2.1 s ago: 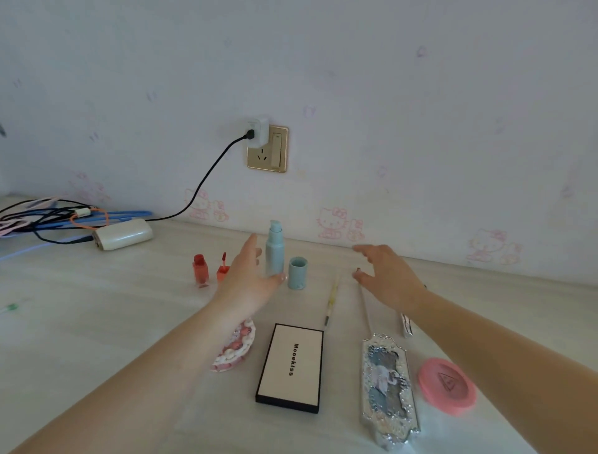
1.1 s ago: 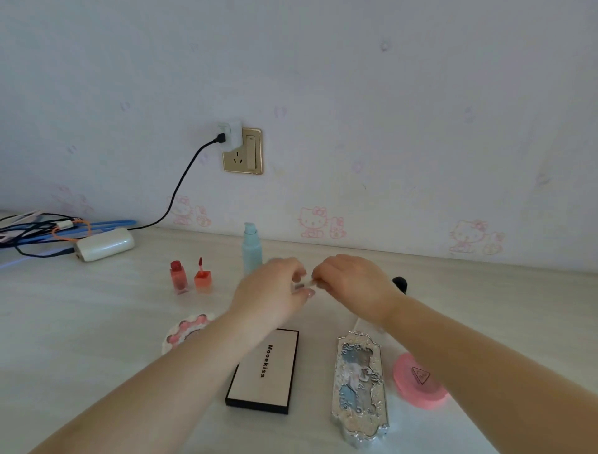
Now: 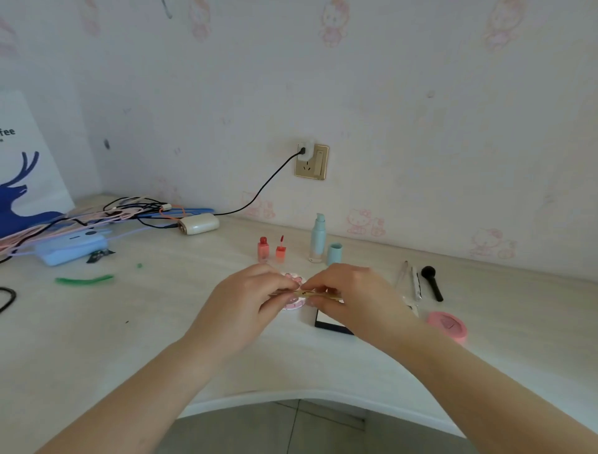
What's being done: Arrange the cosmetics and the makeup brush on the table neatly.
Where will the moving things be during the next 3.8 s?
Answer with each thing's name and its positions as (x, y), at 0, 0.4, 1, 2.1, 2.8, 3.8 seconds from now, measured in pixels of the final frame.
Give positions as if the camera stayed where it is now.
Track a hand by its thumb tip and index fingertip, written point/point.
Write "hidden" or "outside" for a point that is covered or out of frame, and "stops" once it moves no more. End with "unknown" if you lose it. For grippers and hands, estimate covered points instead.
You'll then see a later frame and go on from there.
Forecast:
yellow eyebrow pencil with spoolie: (310, 294) (280, 311) (275, 317) (249, 310) (251, 304) (251, 304)
thin pale pink eyeshadow brush: (400, 275) (400, 275) (400, 275) (400, 275) (400, 275) (391, 292)
left hand: (294, 295)/(301, 290) (259, 314)/(264, 313) (207, 318)/(218, 310) (231, 314)/(235, 311) (243, 300)/(247, 291) (397, 285)/(385, 285)
right hand: (304, 293)/(297, 281) (281, 312)/(276, 308) (283, 320)/(265, 306) (275, 313)/(268, 307) (308, 308)/(300, 292) (408, 282)/(392, 271)

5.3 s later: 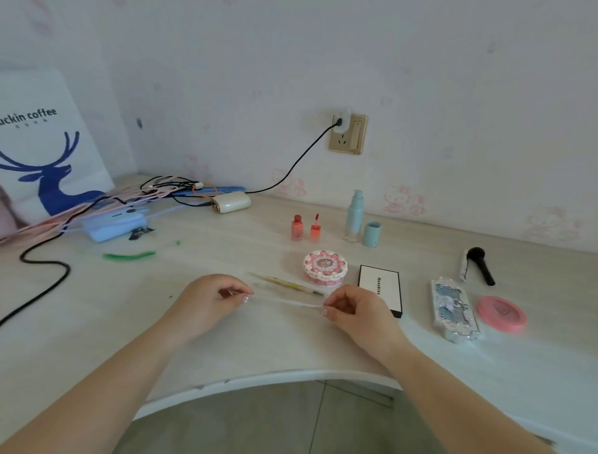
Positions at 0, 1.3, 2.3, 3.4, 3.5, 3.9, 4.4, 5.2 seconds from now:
white and silver mascara tube: (463, 266) (463, 266) (460, 255) (330, 283) (321, 285) (301, 303) (276, 308) (288, 311)
left hand: (247, 298)/(255, 297) (394, 261)/(400, 255) (454, 255)/(444, 253) (311, 283)/(315, 278) (299, 288)/(304, 282) (273, 305)/(283, 296) (244, 311)/(252, 305) (260, 316)/(264, 304)
right hand: (322, 311)/(324, 310) (468, 273)/(469, 267) (488, 266)/(481, 249) (355, 271)/(354, 310) (339, 290)/(344, 296) (316, 306)/(316, 317) (312, 322)/(309, 315) (300, 319)/(304, 304)

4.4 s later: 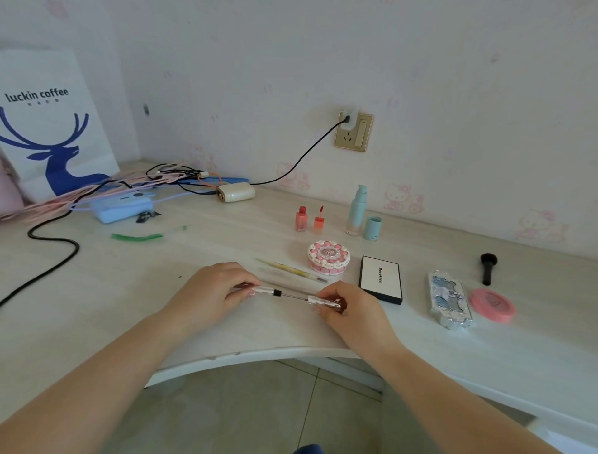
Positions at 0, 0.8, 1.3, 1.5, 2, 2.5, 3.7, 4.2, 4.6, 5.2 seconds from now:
white and silver mascara tube: (280, 293) (289, 297) stops
black powder brush: (488, 268) (488, 268) (488, 268) (488, 268) (488, 268) (494, 268) (290, 307) (280, 310) (280, 304) (280, 304)
left hand: (255, 289)/(260, 287) (267, 297)/(270, 287) (307, 254)/(314, 241) (389, 252)/(395, 242) (498, 276)/(481, 266) (484, 268)/(484, 269) (265, 304)/(273, 296) (254, 313)/(262, 304) (278, 267)/(281, 250) (325, 264)/(316, 256)
right hand: (318, 304)/(315, 297) (306, 302)/(309, 289) (387, 271)/(395, 255) (469, 264)/(478, 252) (529, 282)/(522, 261) (495, 268)/(485, 262) (309, 320)/(308, 309) (300, 319)/(300, 301) (349, 271)/(356, 241) (325, 272)/(324, 231)

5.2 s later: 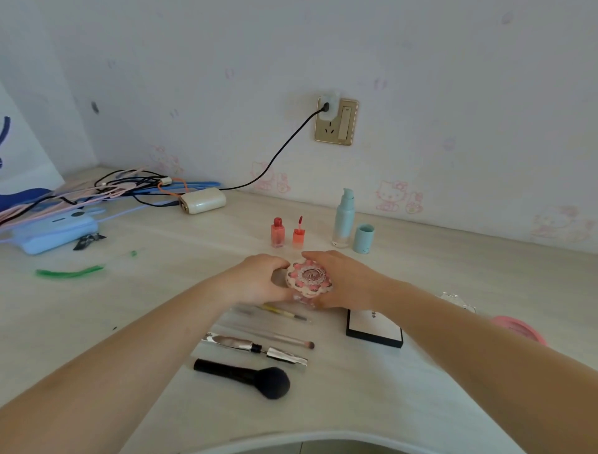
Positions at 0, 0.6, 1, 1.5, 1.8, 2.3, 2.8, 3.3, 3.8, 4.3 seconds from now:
round pink and white patterned compact: (308, 279) (397, 230) (481, 247) (469, 250) (446, 251) (429, 251) (428, 258) (435, 259) stops
black and white rectangular palette: (374, 324) (374, 324) (374, 324) (374, 324) (374, 324) (374, 324) (374, 324) (374, 324) (374, 311) (395, 271)
left hand: (304, 298)/(295, 281) (383, 215)/(407, 230) (472, 222)/(509, 244) (433, 231)/(468, 245) (425, 249)/(434, 242) (413, 236)/(421, 237) (416, 230)/(406, 237) (412, 223)/(400, 231) (367, 299)/(338, 310) (376, 279)/(389, 264)
right hand: (305, 305)/(303, 249) (382, 253)/(394, 201) (465, 244)/(468, 199) (526, 215)/(500, 212) (506, 233)/(484, 230) (482, 226)/(459, 232) (479, 235)/(464, 237) (528, 228)/(507, 232) (386, 318)/(388, 288) (372, 297)/(391, 284)

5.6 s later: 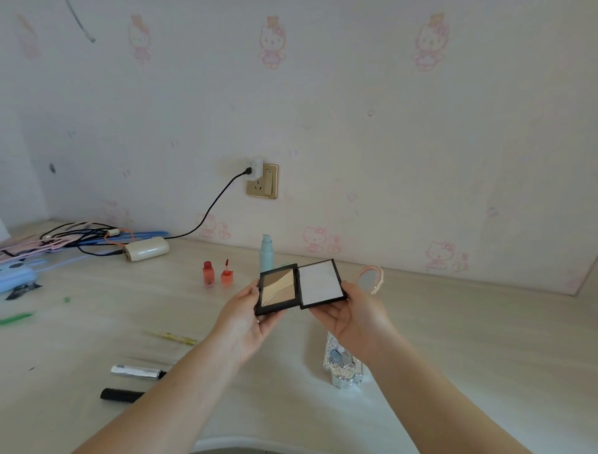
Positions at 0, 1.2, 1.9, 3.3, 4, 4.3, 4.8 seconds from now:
black and white rectangular palette: (299, 286) (274, 316) stops
ornate silver eyeshadow palette: (343, 359) (343, 359) (343, 359) (351, 335) (358, 346) (360, 340) (360, 337)
left hand: (259, 291)/(273, 277) (242, 302)/(249, 303) (314, 335)/(312, 315) (358, 339)/(365, 317) (332, 341)/(349, 336) (340, 345)/(349, 338) (347, 334)/(349, 329)
right hand: (334, 286)/(321, 280) (296, 308)/(309, 311) (354, 331)/(347, 315) (355, 367)/(346, 337) (391, 331)/(370, 336) (388, 323)/(371, 330) (390, 323)/(381, 341)

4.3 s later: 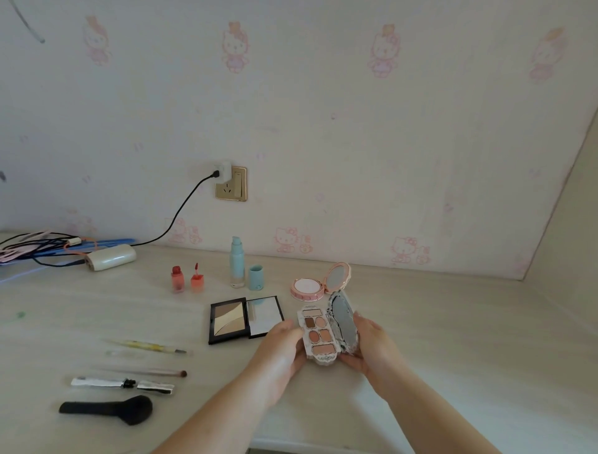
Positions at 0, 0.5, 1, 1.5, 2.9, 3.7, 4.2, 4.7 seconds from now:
round pink blush compact: (356, 339) (356, 339) (356, 339) (385, 324) (460, 326) (431, 319) (401, 302) (397, 305)
left hand: (307, 339)/(314, 331) (314, 328)/(317, 324) (343, 348)/(355, 341) (399, 346)/(377, 319) (438, 326)/(427, 309) (393, 322)/(399, 316) (400, 320)/(380, 301) (399, 316)/(392, 306)
right hand: (354, 315)/(339, 323) (356, 316)/(348, 333) (392, 317)/(390, 306) (370, 335)/(369, 305) (433, 323)/(424, 327) (452, 310)/(438, 310) (414, 296)/(405, 297) (413, 293)/(401, 297)

